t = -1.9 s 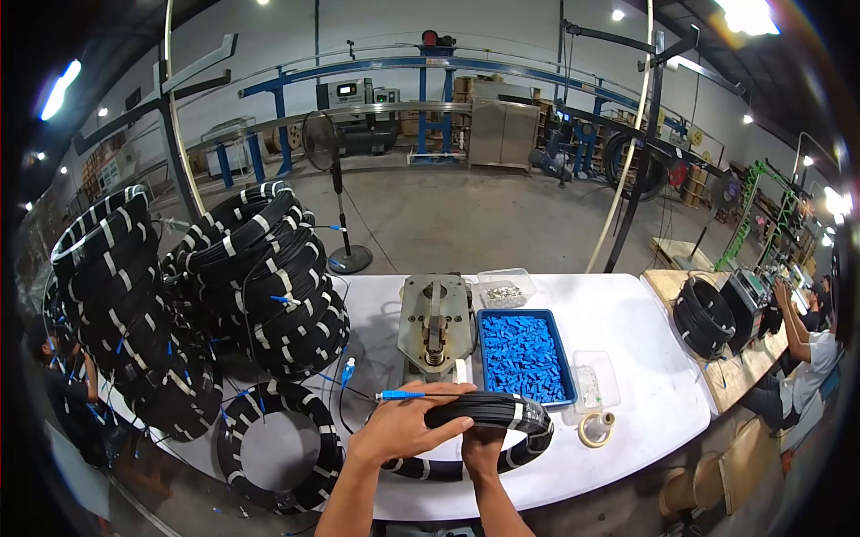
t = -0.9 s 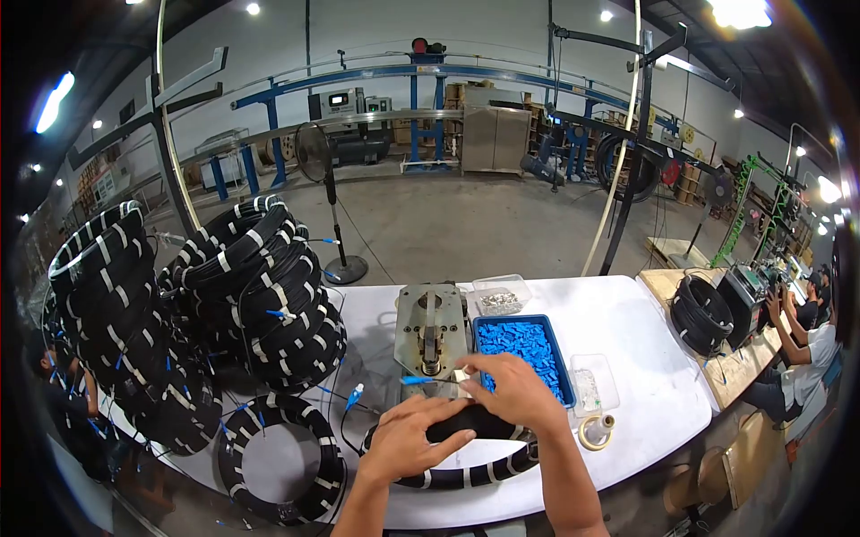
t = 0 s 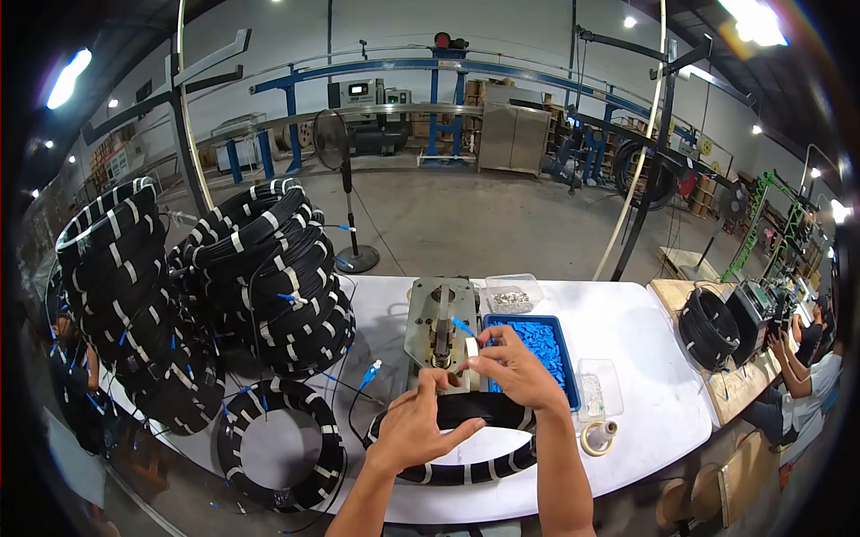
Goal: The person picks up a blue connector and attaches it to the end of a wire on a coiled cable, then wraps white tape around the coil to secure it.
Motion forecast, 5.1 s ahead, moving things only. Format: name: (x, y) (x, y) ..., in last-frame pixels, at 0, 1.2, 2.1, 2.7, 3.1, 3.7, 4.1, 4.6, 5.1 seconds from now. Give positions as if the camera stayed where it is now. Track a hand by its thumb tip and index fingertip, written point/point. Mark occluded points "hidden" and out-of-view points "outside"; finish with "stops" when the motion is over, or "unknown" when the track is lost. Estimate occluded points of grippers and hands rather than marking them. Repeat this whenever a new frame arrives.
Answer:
thin roll of white tape: (472, 360) (470, 446) (471, 469) (467, 448) (469, 448) (463, 447) (457, 433) (457, 426) (471, 433)
left hand: (479, 424)/(449, 384) (471, 397)/(454, 367) (470, 403)/(447, 371) (453, 411)/(452, 372) (467, 405)/(444, 369) (466, 406)/(443, 368) (461, 403)/(437, 369) (459, 407)/(443, 372) (469, 419)/(454, 380)
right hand: (470, 365)/(465, 367) (470, 475)/(455, 450) (482, 481)/(456, 468) (469, 458)/(462, 453) (472, 456)/(470, 449) (463, 455)/(472, 450) (478, 447)/(481, 429) (462, 406)/(463, 396) (471, 418)/(471, 401)

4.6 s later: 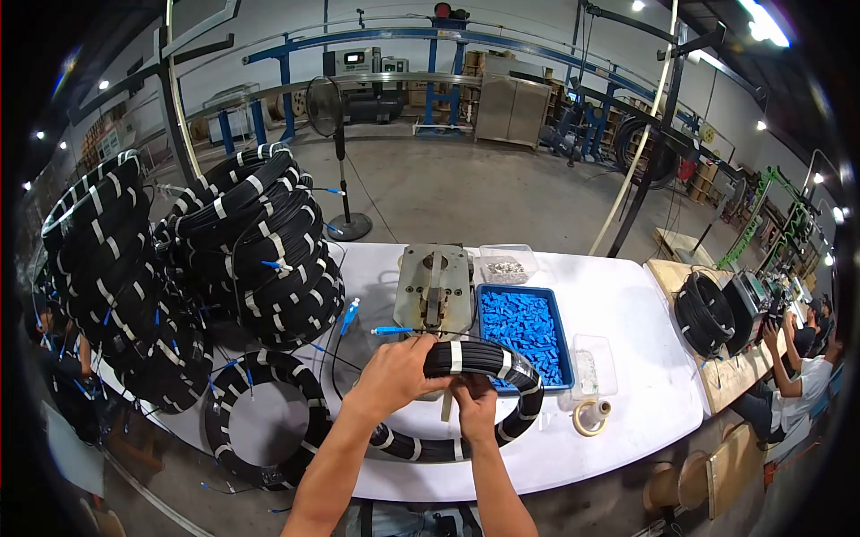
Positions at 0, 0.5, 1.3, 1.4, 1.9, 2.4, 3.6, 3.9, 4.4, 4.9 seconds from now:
thin roll of white tape: (447, 401) (462, 409) (452, 418) (453, 421) (445, 408) (442, 412) (441, 415) stops
left hand: (450, 382)/(434, 344) (460, 395)/(445, 353) (461, 391)/(441, 348) (461, 393)/(439, 348) (461, 379)/(437, 342) (464, 387)/(437, 344) (462, 384)/(451, 350) (459, 385)/(449, 351) (441, 384)/(442, 350) (433, 382)/(433, 342)
right hand: (453, 380)/(454, 369) (463, 393)/(462, 375) (464, 379)/(449, 371) (462, 380)/(446, 371) (458, 381)/(450, 377) (463, 382)/(454, 379) (447, 386)/(448, 390) (440, 400)/(447, 384) (498, 395)/(511, 364) (491, 378)/(505, 351)

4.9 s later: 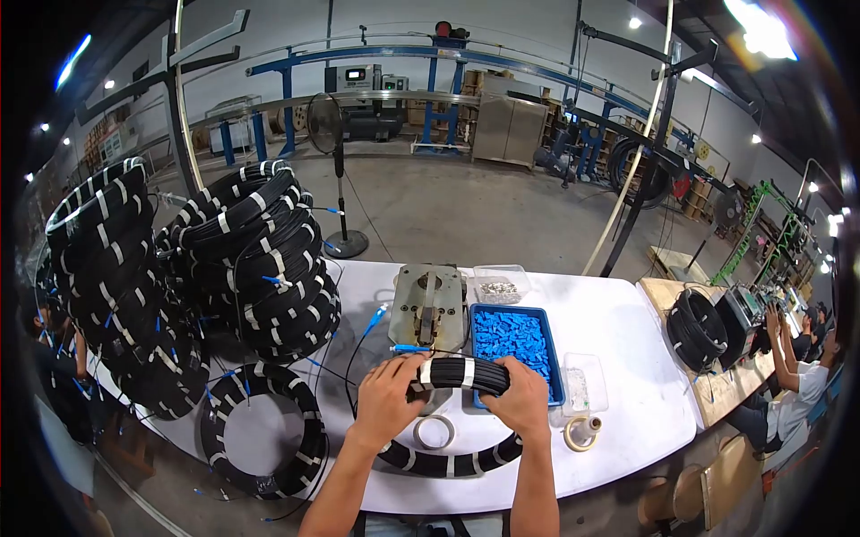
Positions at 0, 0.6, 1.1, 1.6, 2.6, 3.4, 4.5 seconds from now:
black cable coil with white tape bands and blue connectors: (447, 416) (462, 418) (463, 427) (436, 424) (440, 427) (446, 421) (448, 420)
left hand: (425, 397)/(426, 359) (412, 419)/(395, 394) (411, 422)/(399, 400) (411, 415)/(403, 370) (444, 414)/(433, 385) (433, 394)/(431, 369) (444, 396)/(435, 364)
right hand: (482, 393)/(495, 368) (512, 398)/(534, 380) (516, 423)/(540, 404) (499, 417)/(517, 406) (501, 430)/(515, 421) (504, 433)/(518, 424) (414, 430)/(428, 422)

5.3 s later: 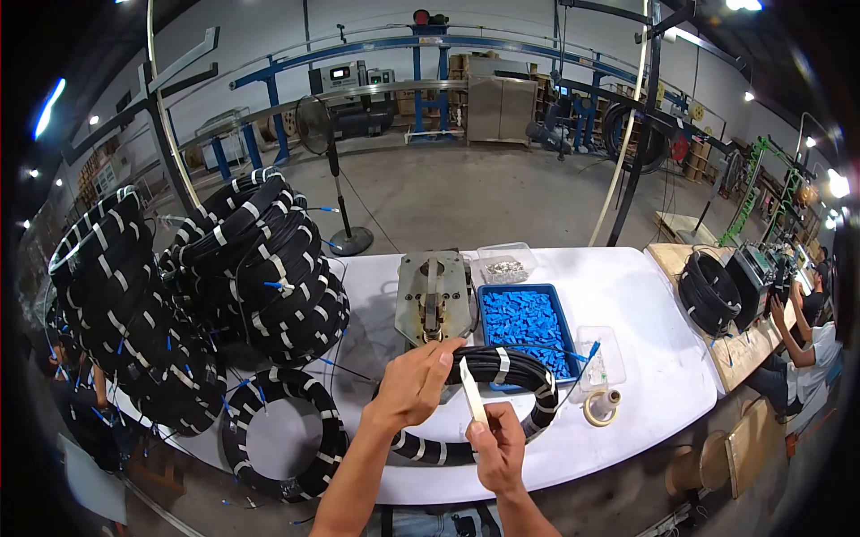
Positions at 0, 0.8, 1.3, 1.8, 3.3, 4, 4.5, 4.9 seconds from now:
thin roll of white tape: (478, 416) (475, 427) (470, 400) (468, 343) (462, 313) (507, 401) (490, 434) (491, 442)
left hand: (444, 355)/(460, 345) (471, 367)/(464, 346) (470, 372)/(464, 351) (488, 384)/(487, 361) (489, 366)/(459, 350) (492, 389)/(471, 348) (478, 378)/(453, 355) (474, 391)/(453, 356)
right hand: (473, 423)/(474, 420) (467, 433)/(471, 430) (465, 390)/(457, 389) (471, 373)/(471, 360) (449, 320)/(447, 315) (507, 439)/(493, 425) (480, 469)/(470, 455) (484, 458)/(473, 451)

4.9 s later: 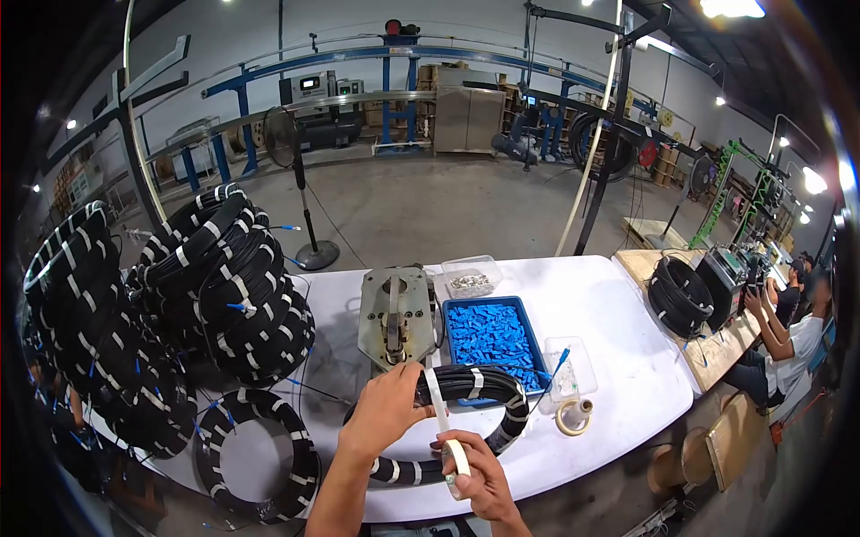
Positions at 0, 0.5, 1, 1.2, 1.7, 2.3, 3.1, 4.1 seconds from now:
thin roll of white tape: (456, 469) (445, 467) (446, 437) (447, 433) (437, 440) (440, 427) (429, 441) (431, 434)
left hand: (440, 411)/(417, 376) (421, 407)/(410, 376) (431, 410)/(422, 371) (435, 412)/(426, 373) (440, 420)/(433, 380) (441, 421)/(426, 378) (441, 420)/(423, 378) (420, 414)/(407, 376)
right hand: (453, 479)/(442, 471) (442, 472)/(431, 466) (441, 439)/(439, 426) (442, 438)/(448, 427) (450, 428)/(458, 397) (443, 415)/(436, 419) (443, 413)/(437, 405) (424, 429)/(425, 418)

